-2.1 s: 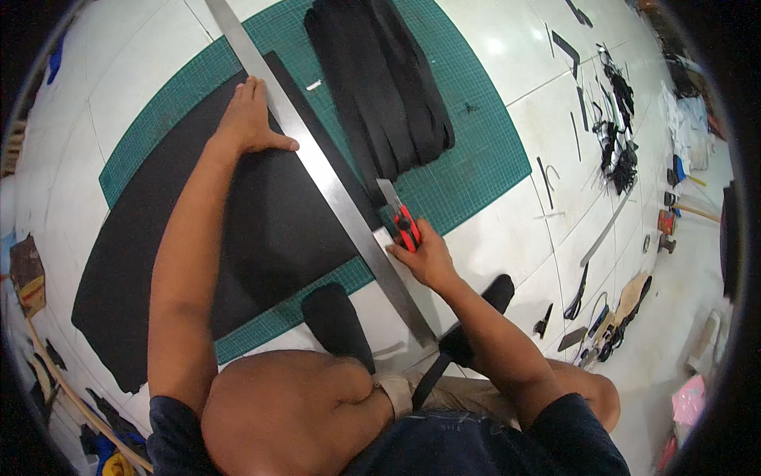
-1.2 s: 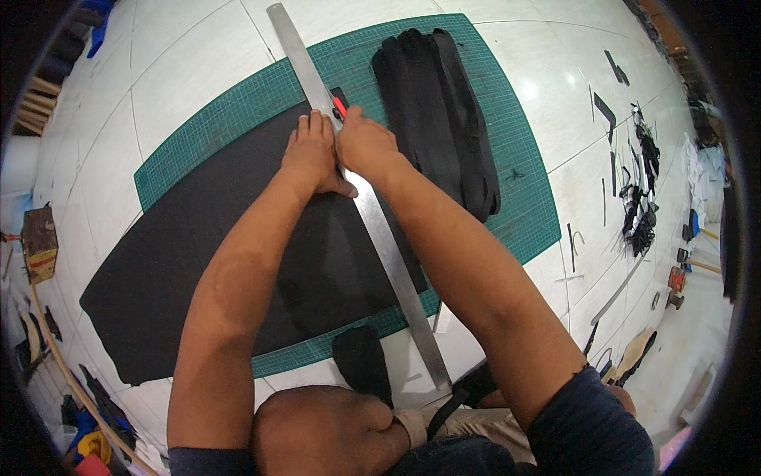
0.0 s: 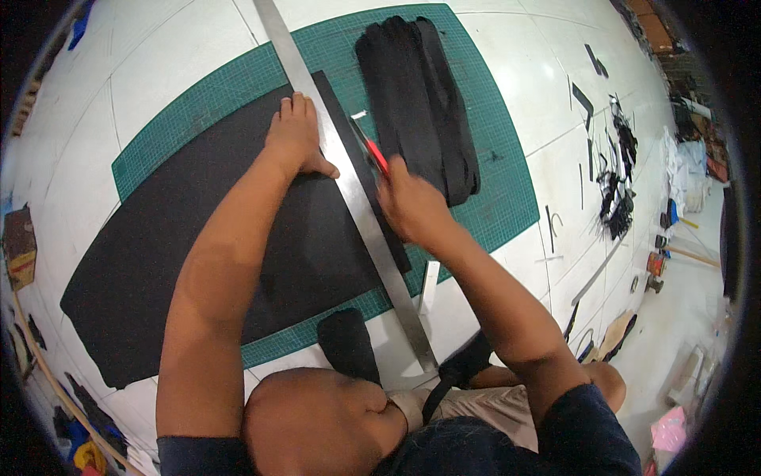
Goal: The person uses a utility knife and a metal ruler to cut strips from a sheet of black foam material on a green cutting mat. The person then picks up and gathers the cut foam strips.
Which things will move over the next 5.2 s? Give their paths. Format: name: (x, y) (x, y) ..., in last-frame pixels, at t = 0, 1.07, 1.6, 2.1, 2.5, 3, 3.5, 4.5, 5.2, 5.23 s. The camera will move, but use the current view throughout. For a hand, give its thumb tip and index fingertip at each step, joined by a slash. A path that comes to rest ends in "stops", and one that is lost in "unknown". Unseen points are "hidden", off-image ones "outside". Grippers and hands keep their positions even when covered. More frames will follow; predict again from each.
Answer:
red utility knife: (375, 152) (405, 273) (403, 300) (384, 310) (435, 265) (438, 273) (420, 272) (421, 280) (338, 72) (335, 74)
long metal ruler: (346, 177) (346, 177) (354, 192) (340, 190) (338, 192) (340, 204) (343, 206) (340, 199) (316, 157) (315, 155)
white rectangular spacer: (429, 288) (429, 288) (429, 288) (429, 288) (432, 281) (410, 290) (402, 293) (400, 292) (321, 110) (321, 111)
left hand: (330, 174)/(304, 98) (323, 173)/(300, 97) (326, 174)/(303, 95) (320, 158)/(291, 104) (312, 169)/(291, 103) (307, 169)/(286, 94) (308, 168)/(285, 95) (311, 169)/(288, 94) (316, 172)/(290, 102) (316, 172)/(290, 102)
right hand: (383, 183)/(395, 177) (410, 298)/(419, 289) (398, 322)/(414, 303) (388, 330)/(399, 307) (423, 287)/(439, 280) (408, 293)/(425, 283) (403, 291)/(420, 287) (400, 299)/(421, 291) (319, 105)/(343, 97) (319, 105)/(343, 97)

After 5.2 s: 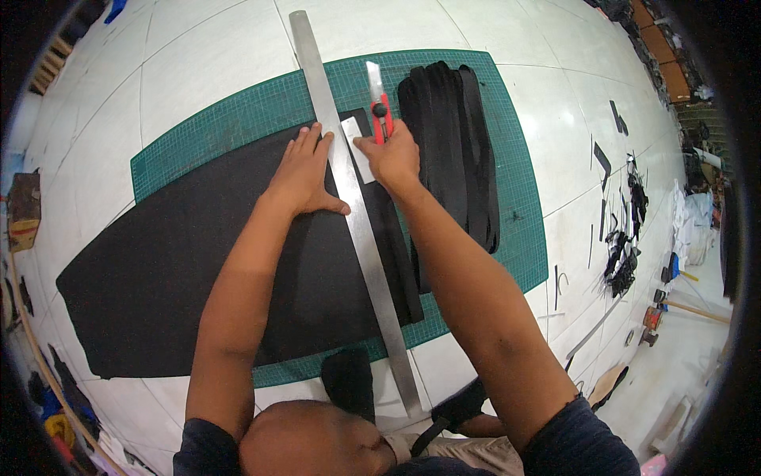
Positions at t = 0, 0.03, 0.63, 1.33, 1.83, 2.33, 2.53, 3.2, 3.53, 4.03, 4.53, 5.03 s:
red utility knife: (379, 111) (376, 112) (376, 116) (350, 131) (354, 161) (417, 357) (429, 324) (344, 132) (360, 181) (422, 364) (409, 148) (425, 157)
long metal ruler: (353, 205) (353, 203) (350, 203) (361, 238) stops
white rectangular spacer: (358, 149) (357, 149) (356, 154) (386, 157) (386, 157) (386, 157) (386, 157) (386, 157) (386, 157) (386, 157) (381, 163) (401, 177)
pair of black foam strips: hidden hidden hidden hidden hidden (390, 234) (390, 234) (390, 234) (390, 234) (390, 234) (397, 220) (408, 209)
right hand: (356, 142)/(380, 137) (355, 142)/(379, 137) (359, 146)/(382, 140) (353, 161)/(365, 153) (359, 190)/(369, 180) (424, 382)/(433, 376) (430, 351)/(442, 344) (346, 158)/(360, 147) (360, 217)/(370, 203) (432, 386)/(440, 377) (396, 185)/(417, 173) (410, 194)/(433, 180)

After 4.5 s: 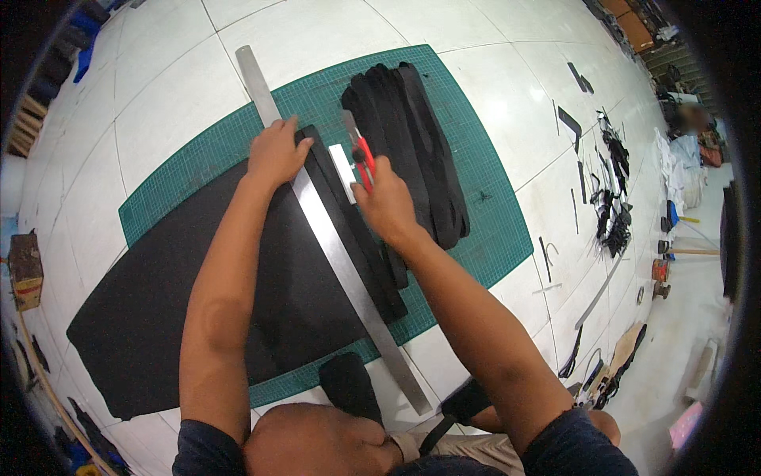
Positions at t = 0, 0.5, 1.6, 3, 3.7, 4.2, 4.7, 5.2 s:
red utility knife: (361, 152) (377, 158) (547, 257) (473, 276) (396, 342) (384, 340) (460, 288) (391, 221)
long metal ruler: (320, 223) (320, 223) (320, 223) (320, 223) (335, 234) (316, 228) stops
white rectangular spacer: (344, 173) (364, 182) (529, 269) (464, 292) (468, 294) (468, 294) (460, 300) (369, 253)
pair of black foam strips: (351, 220) (351, 207) (425, 184) hidden hidden hidden hidden hidden
bundle of black foam strips: (407, 155) (407, 155) (385, 158) (410, 163) stops
left hand: (309, 144)/(292, 127) (309, 147)/(302, 134) (366, 191)/(322, 187) (244, 278)/(224, 247) (295, 187)/(271, 153) (295, 189)/(271, 152) (296, 222)/(273, 153) (299, 225)/(274, 151)
right hand: (356, 189)/(375, 175) (370, 195)/(390, 178) (536, 291)/(548, 277) (480, 302)/(490, 288) (387, 360)/(407, 346) (371, 360)/(390, 345) (460, 297)/(469, 280) (367, 244)/(378, 234)

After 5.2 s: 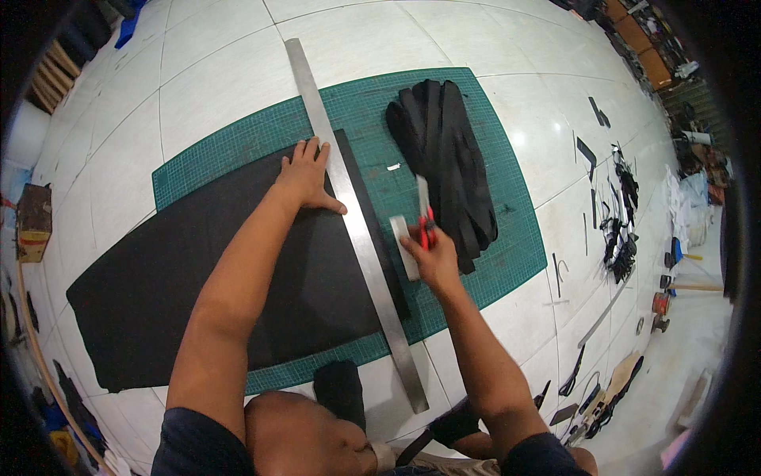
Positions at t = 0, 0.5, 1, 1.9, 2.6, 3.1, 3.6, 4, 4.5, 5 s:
red utility knife: (426, 221) (359, 135) (362, 154) (414, 305) (347, 150) (343, 157) (423, 358) (382, 206) (341, 146) (386, 265)
long metal ruler: (353, 220) (347, 209) (357, 234) (353, 253) (357, 238) stops
white rectangular spacer: (405, 246) (349, 165) (357, 184) (403, 318) (414, 331) stops
right hand: (403, 239)/(412, 233) (344, 155)/(356, 161) (354, 177)/(372, 179) (404, 320)/(414, 316) (350, 178)/(360, 169) (350, 184)/(359, 175) (431, 380)/(437, 375) (386, 237)/(398, 230) (344, 171)/(354, 162) (394, 294)/(401, 283)

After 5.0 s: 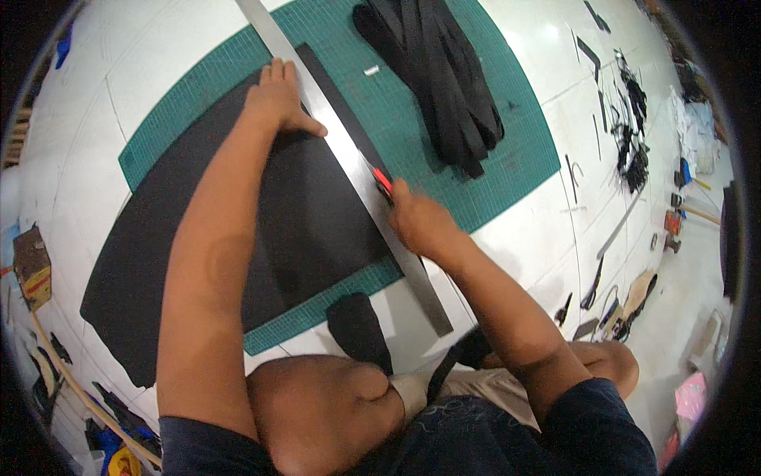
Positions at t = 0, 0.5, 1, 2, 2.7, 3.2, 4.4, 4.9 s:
red utility knife: (380, 180) (433, 265) (417, 282) (453, 170) (327, 46) (326, 47) (437, 244) (436, 246)
long metal ruler: (350, 159) (350, 159) (341, 148) (329, 146) (323, 136) (322, 135) hidden (342, 178)
white rectangular spacer: (438, 282) (438, 282) (438, 282) (410, 198) (302, 82) (302, 82) (412, 264) (411, 263)
left hand: (313, 134)/(284, 60) (311, 134)/(281, 61) (318, 130)/(280, 66) (308, 142)/(276, 74) stops
right hand: (395, 211)/(401, 196) (428, 295)/(443, 284) (414, 301)/(427, 281) (416, 199)/(438, 185) (307, 83)/(332, 70) (307, 83)/(332, 71) (414, 260)/(427, 250) (416, 260)/(430, 255)

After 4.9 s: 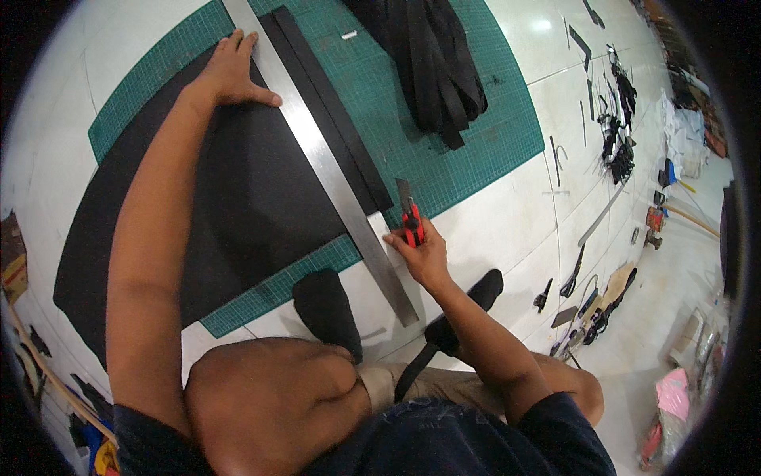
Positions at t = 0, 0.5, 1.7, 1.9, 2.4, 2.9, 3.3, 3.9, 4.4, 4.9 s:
red utility knife: (411, 221) (346, 95) (404, 263) (372, 147) (269, 30) (330, 137) (405, 245) (366, 252) (402, 235) (415, 124)
long metal ruler: (315, 149) (303, 122) (303, 122) (303, 122) (303, 122) (303, 122) (303, 122) (298, 125) (298, 125) (297, 119)
white rectangular spacer: (384, 237) (404, 248) (404, 248) (404, 248) (404, 248) (404, 248) (404, 248) (404, 248) (407, 247) (361, 170)
left hand: (271, 103)/(251, 32) (275, 108)/(250, 32) (273, 103)/(251, 30) (275, 106)/(247, 32) (279, 112)/(253, 35) (275, 111)/(251, 35) (271, 109)/(248, 33) (276, 96)/(242, 38) (269, 102)/(239, 44) (267, 111)/(241, 45)
right hand: (390, 236)/(405, 231) (344, 126)/(361, 118) (415, 283)/(422, 273) (384, 181)/(395, 172) (274, 52)/(289, 43) (347, 165)/(351, 155) (410, 276)/(423, 267) (372, 279)/(384, 259) (396, 250)/(413, 241) (378, 160)/(401, 141)

